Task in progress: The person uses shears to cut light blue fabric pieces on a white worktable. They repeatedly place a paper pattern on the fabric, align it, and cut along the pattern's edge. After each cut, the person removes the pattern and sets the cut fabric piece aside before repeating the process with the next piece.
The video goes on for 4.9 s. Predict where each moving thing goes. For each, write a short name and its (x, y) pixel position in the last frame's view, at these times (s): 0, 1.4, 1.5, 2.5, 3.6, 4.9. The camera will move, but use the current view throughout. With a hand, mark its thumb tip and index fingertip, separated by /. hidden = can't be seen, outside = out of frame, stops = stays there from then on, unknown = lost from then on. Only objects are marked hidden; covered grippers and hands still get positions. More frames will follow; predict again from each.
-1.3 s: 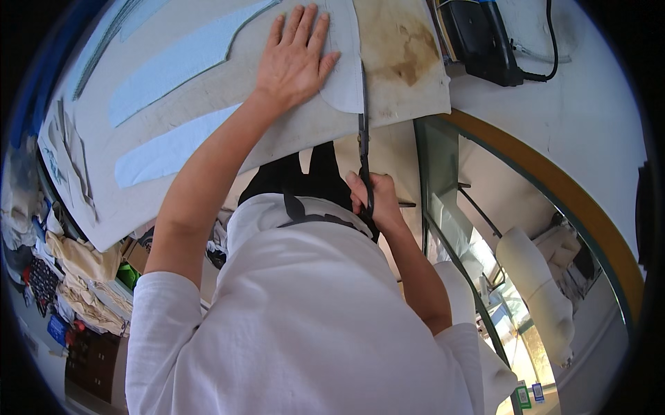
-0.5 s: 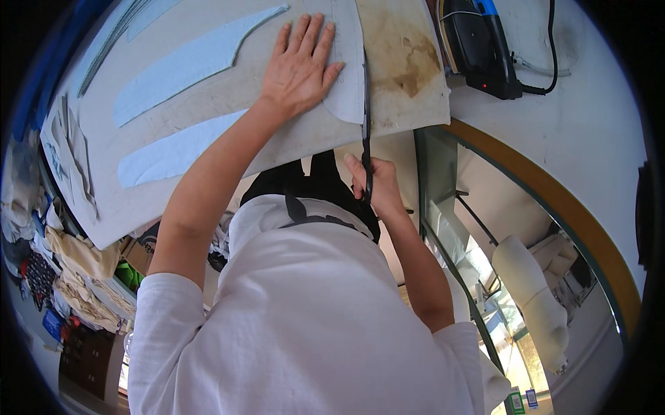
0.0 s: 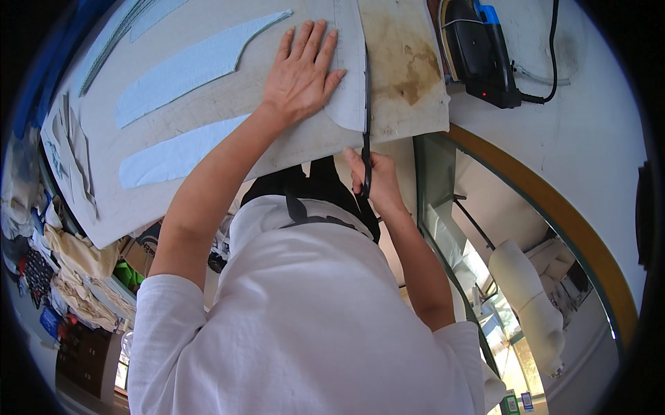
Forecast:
black tailor's shears: (367, 129) (372, 86) (371, 85) (370, 68) (398, 48) (397, 137)
white paper pattern piece: hidden (341, 41) (341, 41) hidden (341, 40) (308, 102)
right hand: (345, 150)/(357, 175) (356, 113)/(366, 137) (356, 112)/(366, 137) (351, 93)/(365, 120) (377, 77)/(387, 102) (385, 173)/(397, 192)

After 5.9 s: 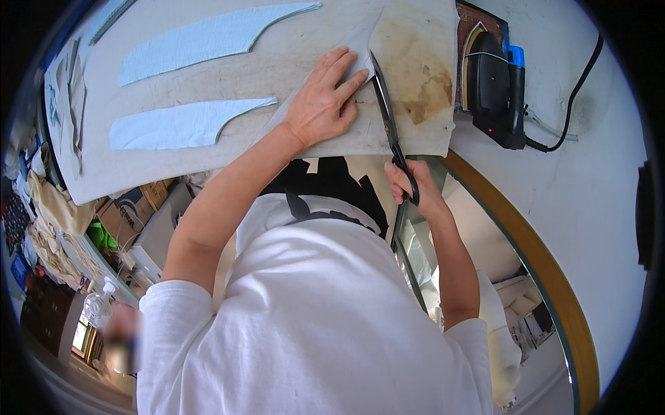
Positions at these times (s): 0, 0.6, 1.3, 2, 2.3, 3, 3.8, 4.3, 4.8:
black tailor's shears: (391, 129) (390, 132) (378, 131) (365, 124) (362, 119) (355, 111) (349, 100) (350, 107) (350, 107)
left hand: (348, 98)/(366, 74) (348, 98)/(367, 75) (347, 99)/(365, 71) (346, 99)/(361, 67) (345, 98)/(361, 65) (342, 96)/(358, 65) (341, 82)/(357, 61) (350, 80)/(361, 62) (351, 80)/(362, 60)
right hand: (385, 166)/(398, 186) (383, 169)/(399, 191) (365, 165)/(380, 191) (345, 153)/(351, 180) (338, 147)/(345, 173) (327, 135)/(332, 166) (317, 121)/(321, 149) (320, 130)/(325, 157) (318, 132)/(322, 157)

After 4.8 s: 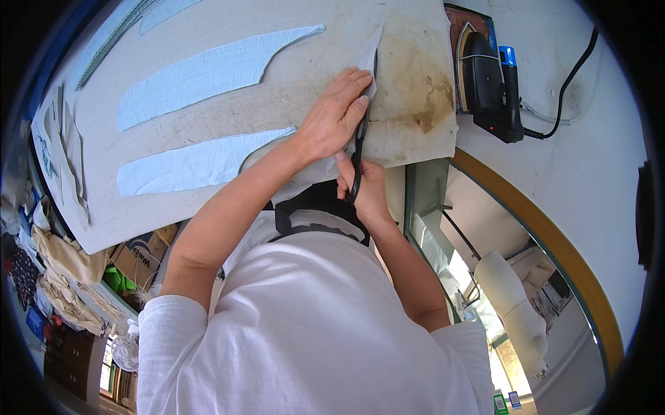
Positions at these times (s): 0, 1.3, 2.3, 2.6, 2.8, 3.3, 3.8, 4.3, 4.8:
black tailor's shears: (362, 124) (359, 117) (359, 111) (359, 110) (360, 110) (362, 109) (362, 105) (370, 104) (416, 105)
white paper pattern piece: (328, 117) (326, 115) (326, 114) (327, 114) (327, 114) (328, 115) (328, 115) (329, 116) (338, 108)
right hand: (336, 153)/(342, 176) (328, 142)/(333, 164) (330, 139)/(333, 156) (331, 137)/(333, 154) (332, 136)/(333, 152) (337, 136)/(340, 151) (335, 136)/(337, 150) (347, 119)/(346, 139) (416, 136)/(428, 153)

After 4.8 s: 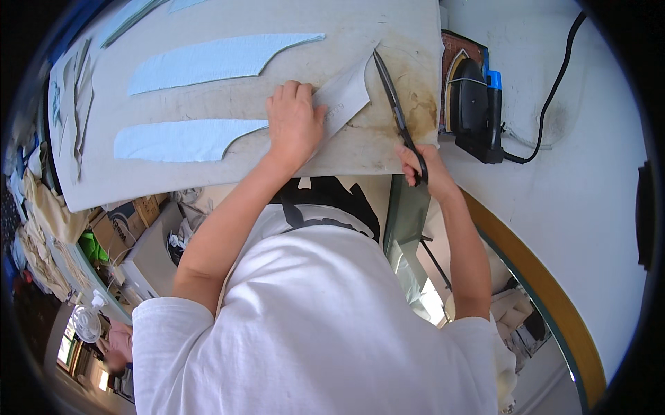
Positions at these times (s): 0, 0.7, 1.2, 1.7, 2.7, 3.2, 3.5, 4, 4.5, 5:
black tailor's shears: (400, 119) (414, 104) (407, 171) (394, 193) (376, 174) (388, 177) (374, 170) (366, 185) (394, 185) (401, 177)
white paper pattern piece: (326, 112) (323, 111) (314, 103) (352, 67) (335, 73) (345, 76) (335, 68) (354, 47) (354, 45) (353, 71)
left hand: (318, 110)/(313, 89) (313, 98)/(304, 91) (318, 79)/(329, 73) (379, 49)/(380, 44) (366, 123)/(381, 101) (350, 120)/(348, 94) (310, 39)/(308, 49) (347, 18)/(341, 5) (366, 91)/(369, 70) (365, 145)/(375, 121)
right hand: (396, 147)/(406, 166) (413, 130)/(432, 149) (401, 204)/(404, 221) (379, 228)/(379, 242) (353, 191)/(348, 211) (355, 196)/(352, 218) (358, 199)/(362, 221) (347, 226)/(359, 236) (383, 221)/(384, 233) (396, 209)/(401, 225)

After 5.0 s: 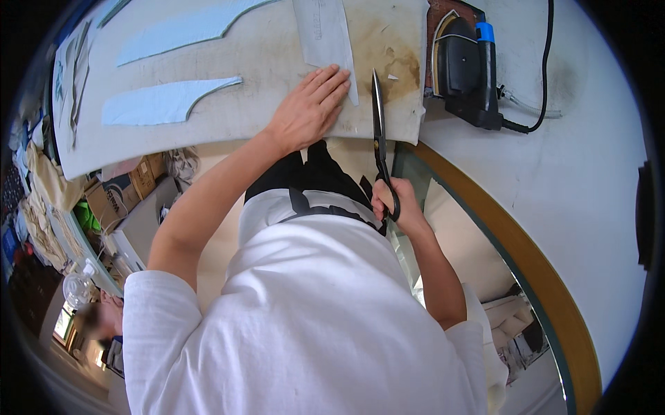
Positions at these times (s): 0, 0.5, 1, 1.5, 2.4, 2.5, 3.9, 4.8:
black tailor's shears: (380, 145) (369, 169) (367, 164) (366, 162) (367, 162) (367, 162) (364, 138) (362, 125)
white paper pattern piece: (323, 29) (332, 38) hidden hidden (335, 39) (335, 39) (330, 29) hidden
left hand: (339, 107)/(349, 81) (343, 78)/(339, 42) unknown
right hand: (372, 181)/(379, 202) (362, 208)/(368, 222) (349, 197)/(360, 215) (348, 196)/(360, 217) (349, 199)/(360, 219) (349, 199)/(360, 219) (345, 175)/(358, 199) (344, 155)/(356, 179)

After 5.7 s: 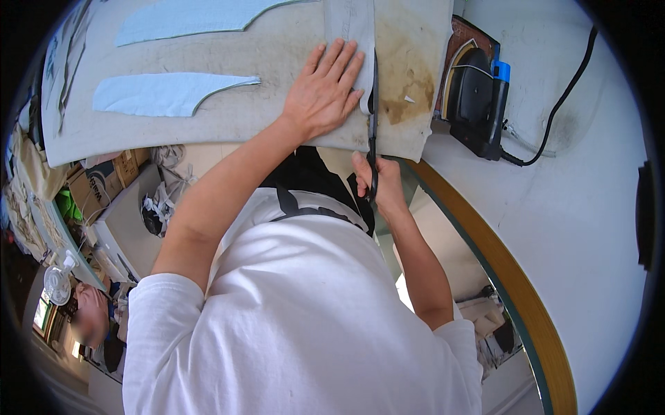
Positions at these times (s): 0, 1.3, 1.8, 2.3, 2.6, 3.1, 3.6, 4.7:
black tailor's shears: (373, 124) (374, 96) (374, 89) (373, 78) (374, 63) (373, 74) (361, 123) (358, 101)
white paper pattern piece: (350, 28) (350, 20) (350, 20) (350, 18) (350, 18) (349, 25) (342, 60) (342, 65)
left hand: (358, 90)/(361, 53) (357, 94)/(360, 56) (353, 93)/(358, 56) (352, 94)/(357, 55) (354, 99)/(357, 57) (343, 109)/(354, 72) (331, 50)/(341, 16) (345, 40)/(352, 9)
right hand: (353, 152)/(362, 177) (354, 121)/(362, 147) (354, 110)/(360, 136) (353, 94)/(358, 125) (354, 78)/(358, 108) (355, 93)/(358, 125) (344, 153)/(348, 179) (334, 126)/(339, 155)

